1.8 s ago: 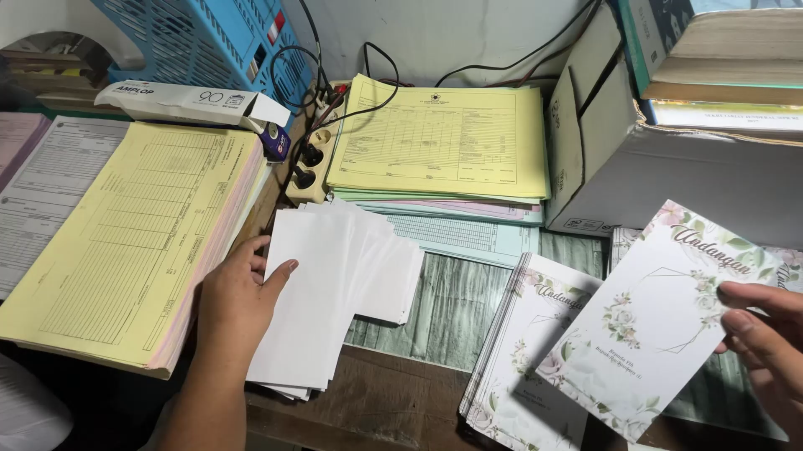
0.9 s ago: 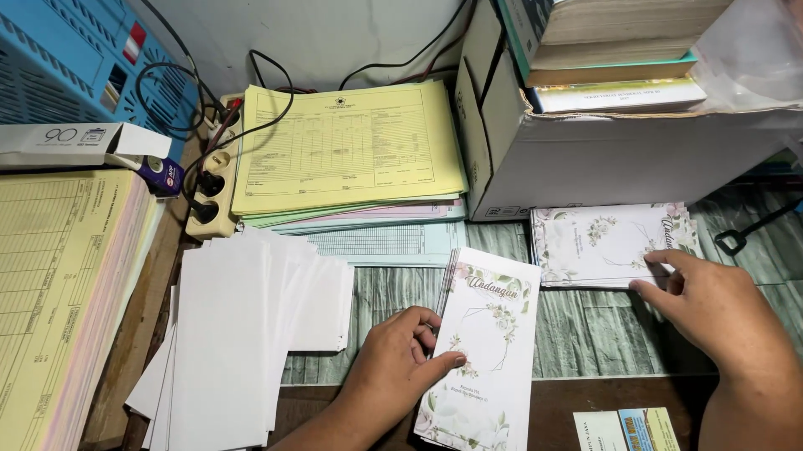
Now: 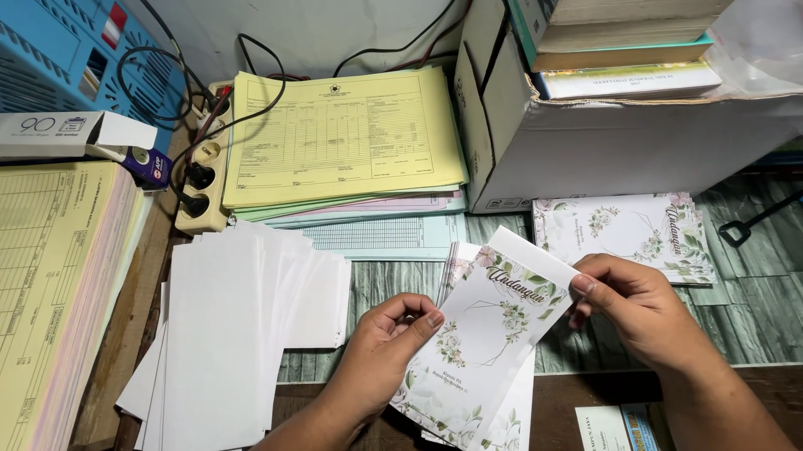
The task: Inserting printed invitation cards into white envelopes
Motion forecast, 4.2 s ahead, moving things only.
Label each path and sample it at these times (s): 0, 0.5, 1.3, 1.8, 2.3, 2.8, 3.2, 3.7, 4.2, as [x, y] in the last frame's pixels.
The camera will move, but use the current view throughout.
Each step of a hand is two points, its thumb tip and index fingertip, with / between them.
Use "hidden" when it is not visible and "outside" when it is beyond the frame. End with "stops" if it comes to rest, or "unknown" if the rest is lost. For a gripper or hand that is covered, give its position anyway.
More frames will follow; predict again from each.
floral invitation card: [483, 345] [462, 325] [506, 274] [501, 283] [618, 270] [622, 227] [616, 233] [625, 237] [625, 237]
white envelope: [537, 253] [538, 312] [475, 363] [484, 363] [208, 351] [218, 344] stops
floral invitation card: hidden hidden hidden hidden [481, 346] [481, 346] [482, 343] [487, 347] [478, 367]
white envelope: hidden hidden hidden hidden hidden hidden [499, 248] [534, 253] [510, 274]
left hand: [438, 316]/[439, 321] [419, 301]/[419, 304] [462, 350]/[473, 354] [449, 346]/[457, 369] [179, 320]/[155, 289] [345, 342]/[319, 294] [468, 351]/[439, 312] [450, 329]/[452, 333] [450, 323]/[456, 324]
right hand: [579, 281]/[576, 300] [598, 269]/[590, 280] [554, 330]/[524, 299] [574, 312]/[535, 311] [675, 261]/[663, 235] [694, 255]/[690, 232] [630, 278]/[651, 244] [569, 274]/[563, 285] [550, 291]/[542, 304]

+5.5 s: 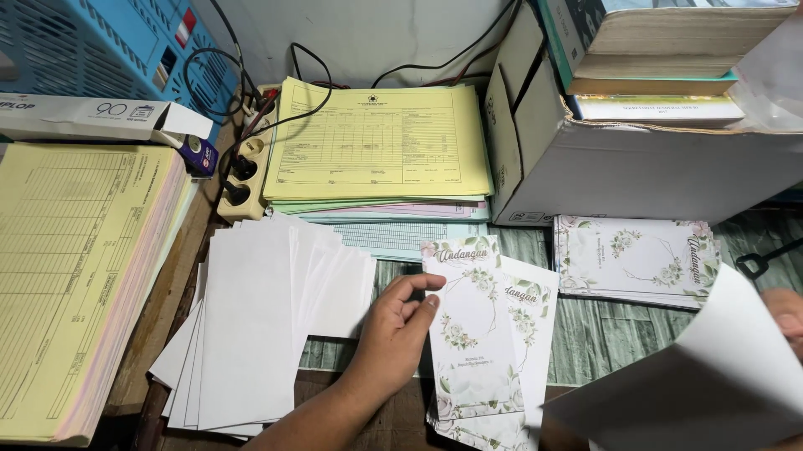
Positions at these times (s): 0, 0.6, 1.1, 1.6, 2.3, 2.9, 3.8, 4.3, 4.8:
floral invitation card: [470, 326] [517, 294] [519, 311] [531, 277] [539, 299] [614, 327] [635, 270] [653, 288] [653, 288]
white envelope: [696, 382] [480, 374] [485, 386] [505, 361] [521, 389] [264, 334] stops
floral invitation card: [529, 332] [529, 332] [529, 332] [529, 332] [529, 332] [529, 332] [529, 332] [491, 357] [496, 365]
white envelope: hidden hidden hidden hidden hidden hidden hidden [526, 257] [552, 264]
left hand: [435, 299]/[446, 285] [457, 325]/[478, 328] [462, 345]/[486, 319] [470, 352]/[465, 302] [490, 381]/[487, 338] [231, 308]/[217, 279] [499, 373]/[462, 304] [470, 339]/[465, 312] [476, 331]/[475, 324]
right hand: [752, 313]/[739, 311] [579, 296]/[556, 256] [535, 339]/[527, 336] [565, 317]/[567, 335] [578, 334]/[552, 286] [672, 310]/[639, 270] [660, 295]/[653, 265] [601, 299]/[593, 268] [584, 292]/[572, 258]

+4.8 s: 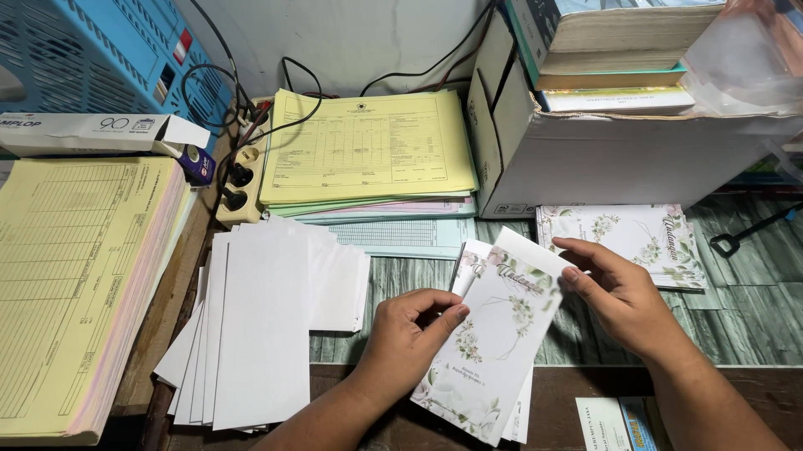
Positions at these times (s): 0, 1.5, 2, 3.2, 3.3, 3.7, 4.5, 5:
floral invitation card: [487, 345] [451, 332] [508, 393] [662, 242] [669, 231] [616, 242] stops
white envelope: [534, 248] [659, 347] [465, 345] [263, 323] [269, 319] stops
floral invitation card: hidden [476, 323] [476, 323] [476, 323] [476, 323] [491, 332] [493, 338] [471, 367]
white envelope: hidden hidden hidden hidden hidden [507, 250] [537, 248] [509, 290]
left hand: [466, 312]/[465, 306] [408, 272]/[425, 264] [465, 307]/[469, 295] [245, 286]/[197, 259] [288, 291]/[250, 255] [469, 347]/[451, 297] [457, 318]/[463, 280] [468, 331]/[470, 297]
right hand: [566, 273]/[554, 242] [675, 273]/[665, 257] [558, 337]/[522, 264] [701, 257]/[700, 235] [697, 253]/[701, 231] [629, 278]/[626, 266] [575, 278]/[560, 290] [544, 299]/[537, 315]

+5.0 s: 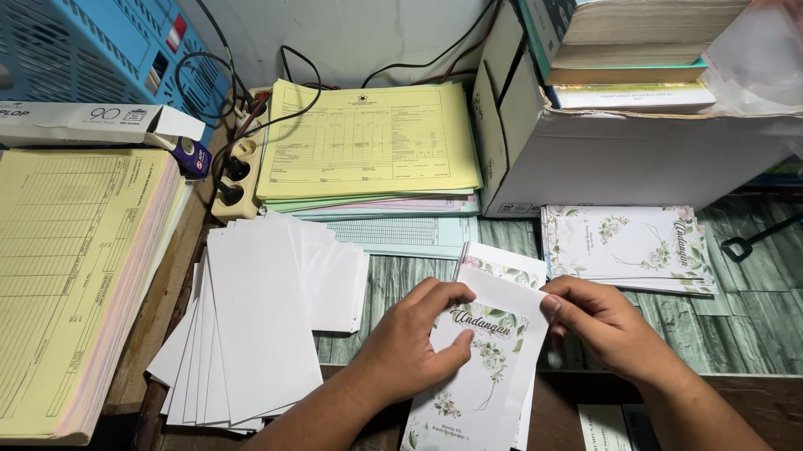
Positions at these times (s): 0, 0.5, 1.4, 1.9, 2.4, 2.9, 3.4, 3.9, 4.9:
floral invitation card: [470, 376] [456, 345] [522, 408] [563, 307] [659, 227] [622, 242] stops
white envelope: [512, 294] [617, 326] [465, 347] [245, 322] stops
floral invitation card: hidden [481, 346] [481, 346] [481, 346] [481, 346] [490, 344] [494, 344] [472, 311] [522, 274]
white envelope: hidden hidden hidden hidden hidden [509, 253] [548, 250] [544, 307] [488, 368]
left hand: [468, 336]/[470, 299] [407, 283]/[433, 273] [450, 301]/[465, 317] [220, 278]/[232, 284] [298, 295]/[262, 247] [482, 352]/[447, 297] [462, 314]/[462, 322] [427, 287]/[432, 293] [470, 333]/[482, 347]
right hand: [547, 302]/[539, 318] [693, 274]/[683, 270] [531, 348]/[526, 301] [604, 299]/[599, 286] [702, 249]/[697, 230] [644, 281]/[644, 259] [579, 281]/[566, 255] [607, 273]/[600, 282] [580, 326]/[554, 284]

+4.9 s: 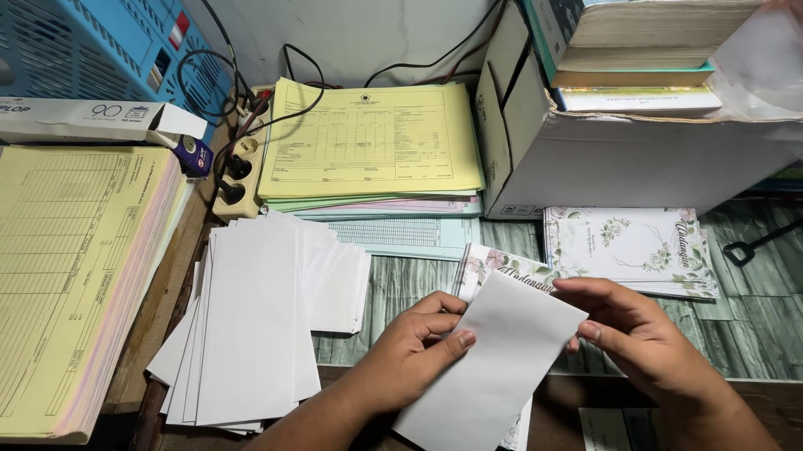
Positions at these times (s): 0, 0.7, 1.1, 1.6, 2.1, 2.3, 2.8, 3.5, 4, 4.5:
floral invitation card: [524, 276] [508, 280] [527, 306] [652, 227] [626, 242] [633, 240] stops
white envelope: [489, 370] [501, 367] [484, 376] [249, 327] [240, 324] stops
floral invitation card: hidden hidden hidden [488, 345] [488, 345] [486, 346] [484, 344] [490, 346] [451, 284] [505, 251]
white envelope: hidden hidden hidden hidden hidden [508, 254] [526, 250] [549, 264] [580, 328] [489, 353]
left hand: [471, 334]/[483, 348] [466, 343]/[467, 363] [445, 346]/[472, 343] [233, 286]/[209, 263] [454, 347]/[432, 299] [486, 341]/[447, 312] [458, 315]/[457, 320] [451, 302]/[455, 312] [404, 286]/[422, 283] [455, 329]/[484, 321]
right hand: [581, 328]/[555, 286] [605, 328]/[559, 301] [585, 338]/[568, 304] [729, 258]/[727, 236] [661, 284]/[664, 264] [641, 274]/[639, 251] [576, 283]/[566, 251] [579, 294]/[580, 313] [668, 282]/[652, 257] [569, 308]/[549, 283]

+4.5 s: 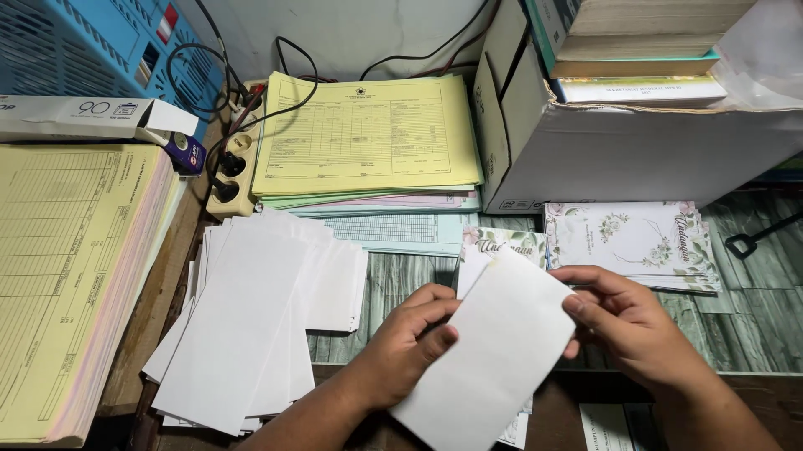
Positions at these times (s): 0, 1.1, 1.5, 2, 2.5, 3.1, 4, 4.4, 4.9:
floral invitation card: [502, 248] [534, 279] [629, 236] stops
white envelope: [487, 351] [493, 362] [416, 312] [237, 317] [246, 311] stops
floral invitation card: [489, 346] [489, 346] [489, 346] [489, 346] [489, 346] [488, 347] [477, 342] [457, 312] [476, 314]
white envelope: hidden hidden hidden hidden hidden [516, 254] [546, 298] [611, 312] [561, 346]
left hand: [451, 329]/[482, 318] [463, 325]/[444, 355] [381, 287]/[365, 323] [223, 289]/[191, 262] [453, 387]/[444, 328] [477, 349]/[453, 294] [437, 292]/[434, 327] [415, 278]/[404, 259] [438, 295]/[464, 281]
right hand: [568, 304]/[548, 279] [589, 316]/[549, 301] [688, 265]/[688, 226] [634, 280]/[667, 247] [544, 300]/[540, 267] [539, 290]/[538, 295] [583, 289]/[583, 279] [697, 262]/[703, 254] [618, 285]/[611, 266]

